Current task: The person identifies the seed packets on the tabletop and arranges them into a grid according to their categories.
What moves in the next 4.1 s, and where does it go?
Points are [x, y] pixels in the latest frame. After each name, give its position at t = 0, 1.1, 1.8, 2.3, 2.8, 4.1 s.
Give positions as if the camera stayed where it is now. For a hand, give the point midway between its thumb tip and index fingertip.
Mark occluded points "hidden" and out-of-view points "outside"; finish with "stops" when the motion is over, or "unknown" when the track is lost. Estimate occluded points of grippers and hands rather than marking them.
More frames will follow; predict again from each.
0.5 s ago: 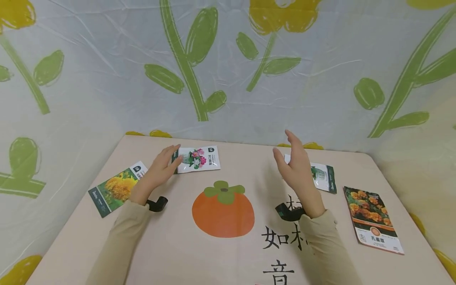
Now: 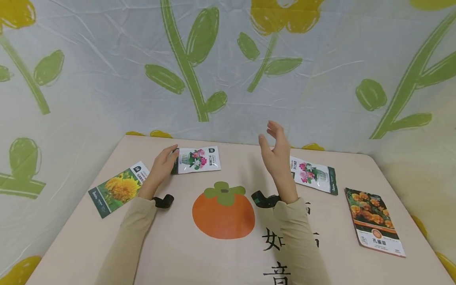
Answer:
left hand: [185, 148] [189, 154] [191, 157] [190, 157] [190, 158] [194, 165]
right hand: [272, 129] [225, 155] [218, 164] [217, 165] [218, 165] [222, 162]

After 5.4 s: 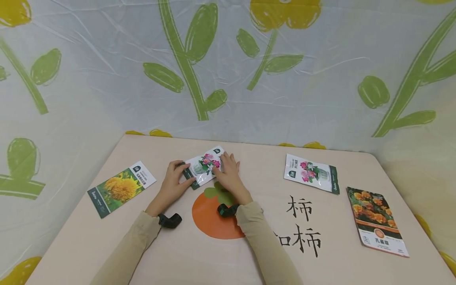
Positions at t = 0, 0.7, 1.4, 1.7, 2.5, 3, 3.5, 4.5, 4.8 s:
pink flower seed packet: [205, 166] [206, 167] [209, 168] [210, 168] [212, 168] [213, 168] [215, 168] stops
left hand: [200, 172] [203, 176] [204, 177] [205, 176] [207, 177] [208, 178] [210, 175] [215, 173] [217, 173]

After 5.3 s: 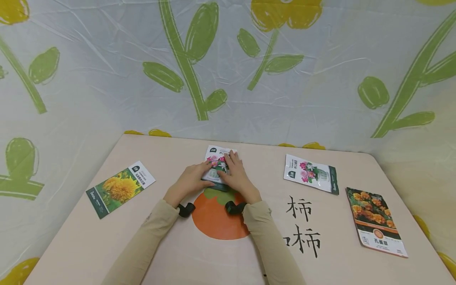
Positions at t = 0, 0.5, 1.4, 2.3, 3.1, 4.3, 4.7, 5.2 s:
right hand: [229, 163] [232, 163] [233, 163] [234, 162] [239, 154] [309, 145] [326, 159] [320, 166]

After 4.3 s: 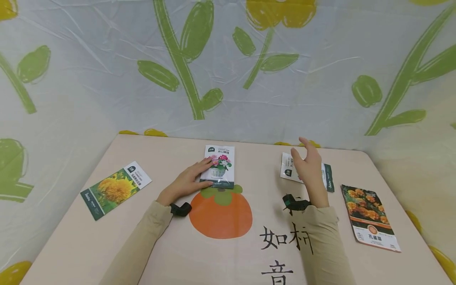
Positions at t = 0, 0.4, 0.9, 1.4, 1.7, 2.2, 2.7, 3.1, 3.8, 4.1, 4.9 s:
pink flower seed packet: [306, 172] [306, 172] [306, 171] [306, 171] [306, 171] [304, 171] [300, 170] [298, 170] [293, 169] stops
right hand: [304, 144] [322, 157] [316, 164] [312, 171] [311, 171] [308, 170] [306, 169] [306, 168] [302, 168] stops

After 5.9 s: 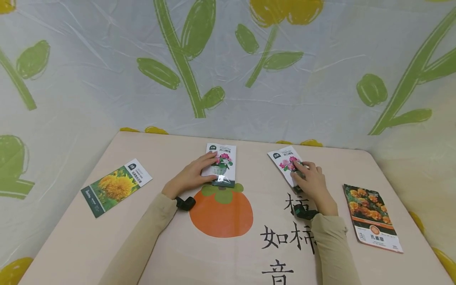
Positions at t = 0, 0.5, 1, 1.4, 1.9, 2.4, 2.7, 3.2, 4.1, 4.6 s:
pink flower seed packet: [291, 169] [291, 167] [289, 168] [289, 168] [288, 168] [286, 168] [286, 167] [285, 167] [281, 166] [279, 167]
right hand: [301, 167] [301, 167] [299, 168] [298, 169] [297, 167] [298, 168] [296, 168] [293, 167] [287, 167] [285, 169]

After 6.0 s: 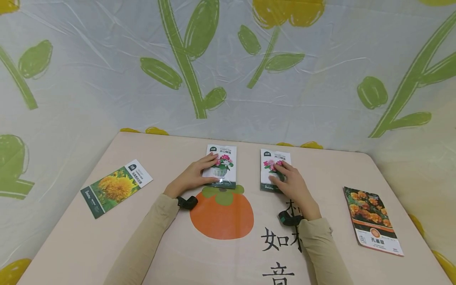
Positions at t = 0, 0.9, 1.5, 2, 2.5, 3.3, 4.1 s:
pink flower seed packet: [276, 170] [269, 171] [267, 170] [265, 170] [264, 170] [260, 169] [258, 168]
right hand: [280, 171] [273, 172] [270, 171] [269, 171] [268, 171] [263, 171] [260, 170]

